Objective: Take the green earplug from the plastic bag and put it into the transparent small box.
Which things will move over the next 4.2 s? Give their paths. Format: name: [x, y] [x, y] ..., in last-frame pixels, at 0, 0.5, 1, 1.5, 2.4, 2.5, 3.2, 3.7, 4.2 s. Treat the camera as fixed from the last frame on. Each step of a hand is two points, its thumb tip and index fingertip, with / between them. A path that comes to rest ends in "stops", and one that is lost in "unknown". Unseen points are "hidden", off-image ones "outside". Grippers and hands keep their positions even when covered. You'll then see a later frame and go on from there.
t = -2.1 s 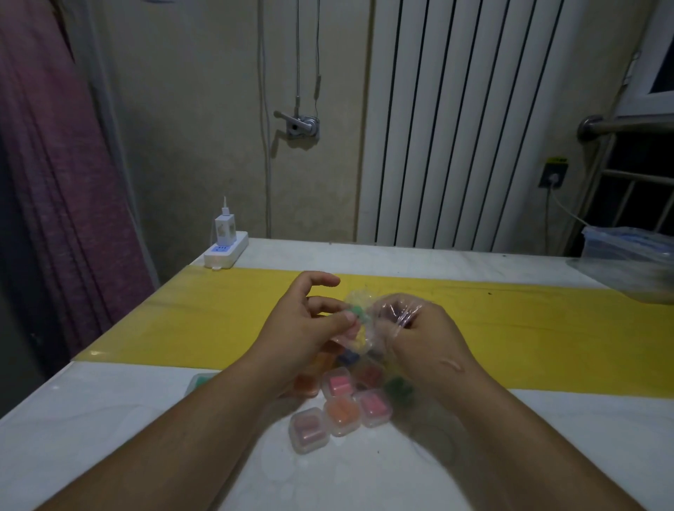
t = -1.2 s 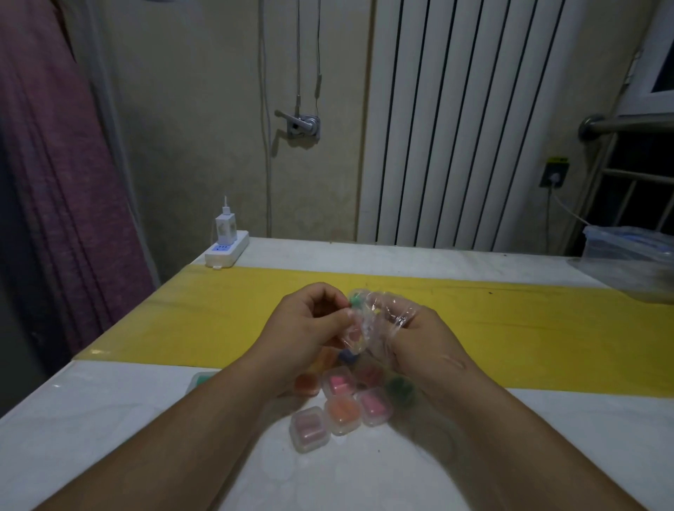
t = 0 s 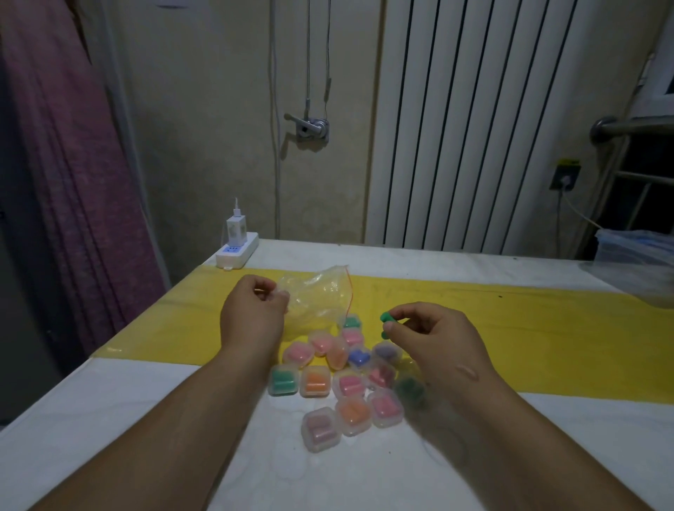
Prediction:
clear plastic zip bag: [316, 300] [310, 298] [303, 296] stops
pair of green earplugs: [386, 321] [381, 326] [377, 323] [375, 320] [421, 309] [425, 308] [441, 300] [392, 322] [382, 337]
small transparent hinged box: hidden hidden hidden hidden [431, 364] [431, 364] [429, 357] [355, 308] [370, 315]
left hand: [282, 285]/[277, 283] [342, 294]/[346, 291] [362, 315]/[360, 310] [360, 321]/[359, 307] [366, 310]/[372, 305] [376, 321]/[382, 316] [442, 366]/[431, 336] [364, 311]/[373, 301] [370, 336]/[362, 309]
right hand: [385, 319]/[384, 318] [376, 332]/[377, 325] [384, 334]/[389, 323] [387, 334]/[379, 323] [426, 310]/[426, 303] [431, 308]/[432, 303] [448, 299]/[450, 294] [400, 322]/[391, 318] [393, 298]/[376, 330]

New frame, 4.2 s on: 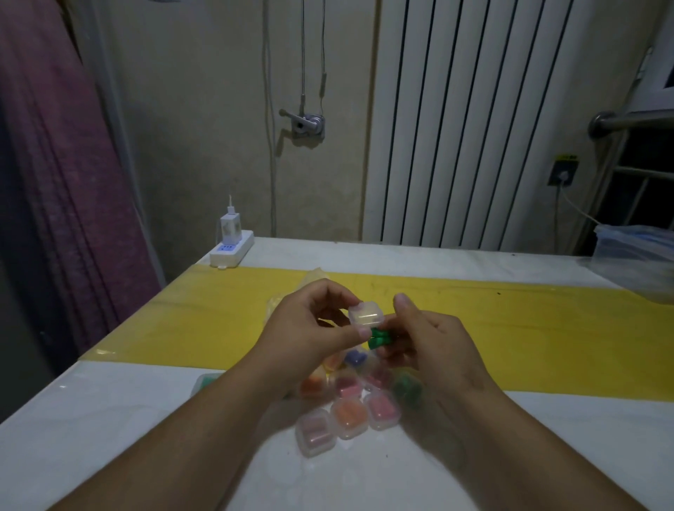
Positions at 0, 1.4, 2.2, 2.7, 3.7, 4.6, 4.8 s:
pair of green earplugs: [379, 337] [389, 338] [373, 319] [364, 322] [381, 319] [370, 322] [371, 325]
small transparent hinged box: [365, 315] [366, 315] [348, 325] [348, 321] [370, 315] [370, 320] [371, 323]
left hand: [367, 336]/[358, 308] [339, 309]/[366, 289] [366, 340]/[365, 312] [366, 337]/[361, 308] [339, 298]/[354, 295] [356, 322]/[359, 308] [362, 323]/[361, 311]
right hand: [389, 297]/[373, 330] [386, 321]/[382, 332] [383, 319]/[378, 313] [373, 319]/[368, 313] [384, 318]/[390, 311] [381, 310]/[374, 312] [376, 314]/[374, 315]

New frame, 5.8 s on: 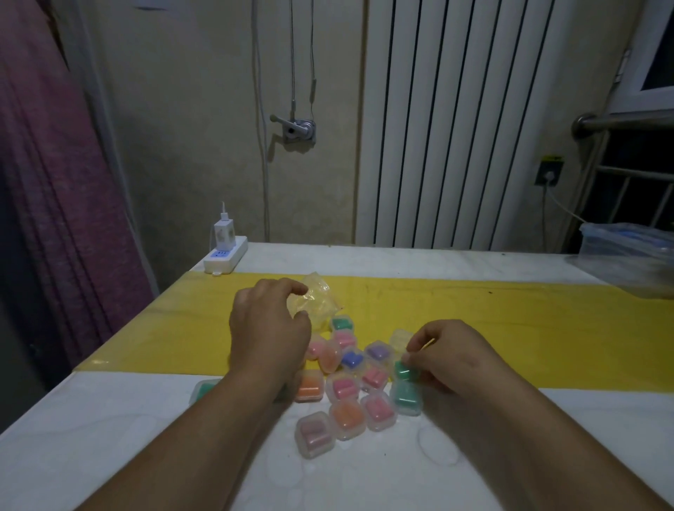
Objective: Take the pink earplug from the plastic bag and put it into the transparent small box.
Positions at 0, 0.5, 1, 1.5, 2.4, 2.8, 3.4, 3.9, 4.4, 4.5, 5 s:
clear plastic zip bag: [314, 300] [353, 293] [374, 295] [376, 283] [375, 301] [376, 309] [377, 317] stops
pair of pink earplugs: hidden hidden hidden [331, 299] [329, 298] [336, 302] [345, 312] [353, 312] [354, 313] [356, 314] [364, 315]
left hand: [302, 304]/[306, 281] [322, 301]/[329, 287] [334, 323]/[352, 302] [342, 333]/[340, 254] [326, 306]/[330, 289] [337, 310]/[339, 298] [342, 317]/[347, 310] [357, 318]/[354, 313] [349, 321]/[357, 315] [350, 324]/[358, 316] [356, 314]/[362, 314]
right hand: [400, 360]/[408, 357] [364, 321]/[373, 289] [367, 325]/[373, 335] [385, 307]/[404, 331] [394, 323]/[389, 314] [383, 297]/[372, 317] [365, 325]/[359, 326] [377, 332]/[379, 331] [367, 320]/[366, 327] [358, 322]/[363, 327] [360, 316]/[364, 317]

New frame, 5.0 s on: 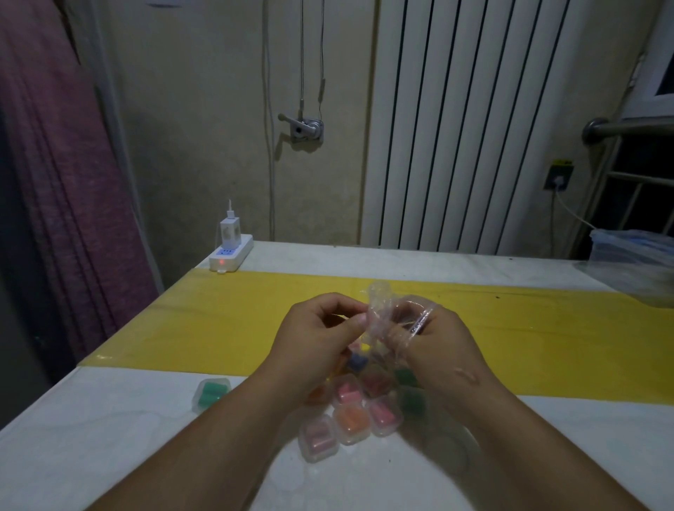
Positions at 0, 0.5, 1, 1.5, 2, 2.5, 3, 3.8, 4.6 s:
clear plastic zip bag: [389, 318] [381, 301] [311, 290] [327, 300] [305, 304] stops
pair of pink earplugs: [371, 318] [386, 304] [402, 310] [391, 322] [378, 317] [375, 323] [375, 328] [427, 318] [423, 320]
small transparent hinged box: hidden hidden [407, 346] [407, 346] [407, 346] [407, 346] [407, 346] [407, 346] [382, 315]
left hand: [363, 316]/[369, 317] [325, 292]/[330, 296] [261, 295]/[265, 291] [312, 293]/[321, 281] [366, 318]/[365, 313] [361, 316]/[361, 311] [363, 316]/[370, 317] [356, 327]/[380, 316] [389, 318]/[401, 296]
right hand: [367, 319]/[371, 320] [383, 303]/[394, 311] [403, 310]/[402, 304] [393, 319]/[388, 313] [388, 330]/[391, 319] [381, 333]/[388, 328] [378, 334]/[383, 311] [429, 319]/[428, 317] [433, 322]/[420, 315]

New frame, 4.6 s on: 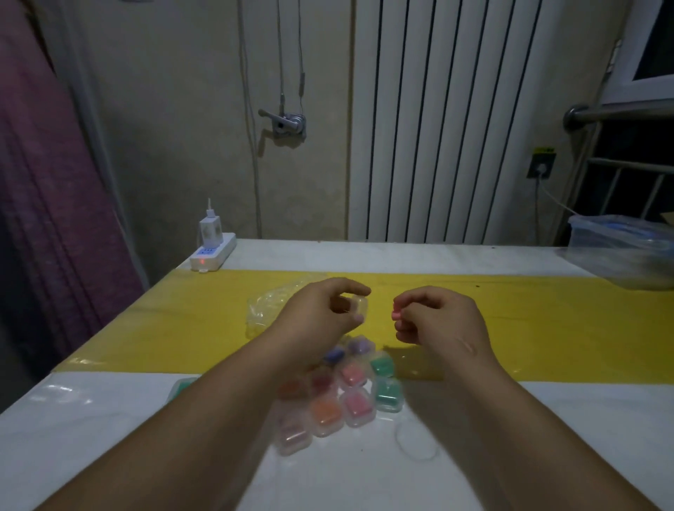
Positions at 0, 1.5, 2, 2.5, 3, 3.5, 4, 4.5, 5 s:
pair of pink earplugs: [397, 312] hidden [364, 323] [350, 338] [351, 337] [352, 336] [351, 343] [347, 342] [355, 331]
small transparent hinged box: [355, 309] [335, 336] [342, 324] [339, 317] [337, 320] [323, 312] [337, 318] [326, 317] [331, 326]
left hand: [362, 311]/[374, 289] [340, 362]/[346, 320] [334, 333]/[336, 314] [341, 331]/[333, 314] [343, 331]/[334, 315] [334, 320]/[335, 303] [343, 326]/[336, 310] [308, 299]/[313, 293] [340, 339]/[345, 308]
right hand: [407, 313]/[393, 307] [341, 334]/[337, 333] [342, 336]/[346, 306] [345, 317]/[341, 335] [344, 324]/[337, 337] [354, 321]/[345, 332] [344, 319]/[337, 332] [344, 324]/[338, 333] [358, 315]/[351, 321]

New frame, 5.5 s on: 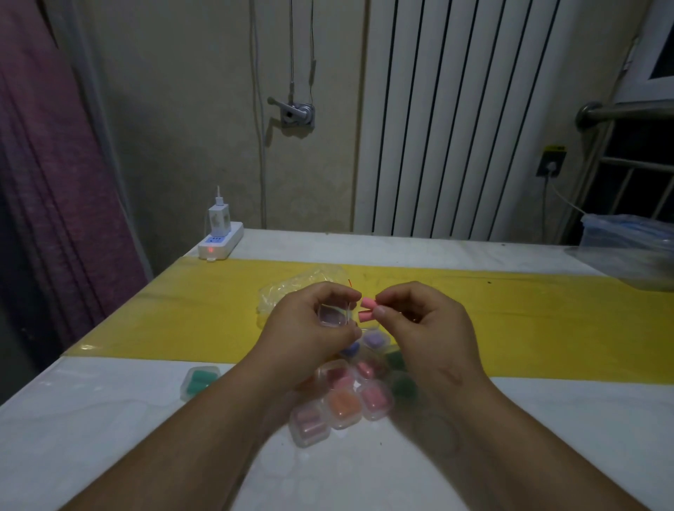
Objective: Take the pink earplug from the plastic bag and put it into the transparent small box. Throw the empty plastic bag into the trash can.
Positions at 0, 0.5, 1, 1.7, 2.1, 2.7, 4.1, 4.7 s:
pair of pink earplugs: [368, 309] [359, 313] [362, 317] [373, 310] [364, 308] [396, 302] hidden hidden
small transparent hinged box: [341, 315] [342, 312] [348, 314] [367, 311] [364, 307] [397, 301] [385, 336] [383, 335]
left hand: [356, 327]/[361, 297] [359, 327]/[358, 293] [359, 329]/[361, 293] [353, 313]/[357, 299] [359, 308]/[351, 288] [335, 295]/[340, 288] [299, 345]/[305, 322] [299, 311]/[320, 295]
right hand: [372, 307]/[374, 305] [364, 303]/[361, 302] [367, 303]/[375, 295] [377, 298]/[387, 289] [380, 284]/[361, 301] [394, 291]/[399, 296] [387, 324]/[388, 316] [387, 315]/[381, 311]

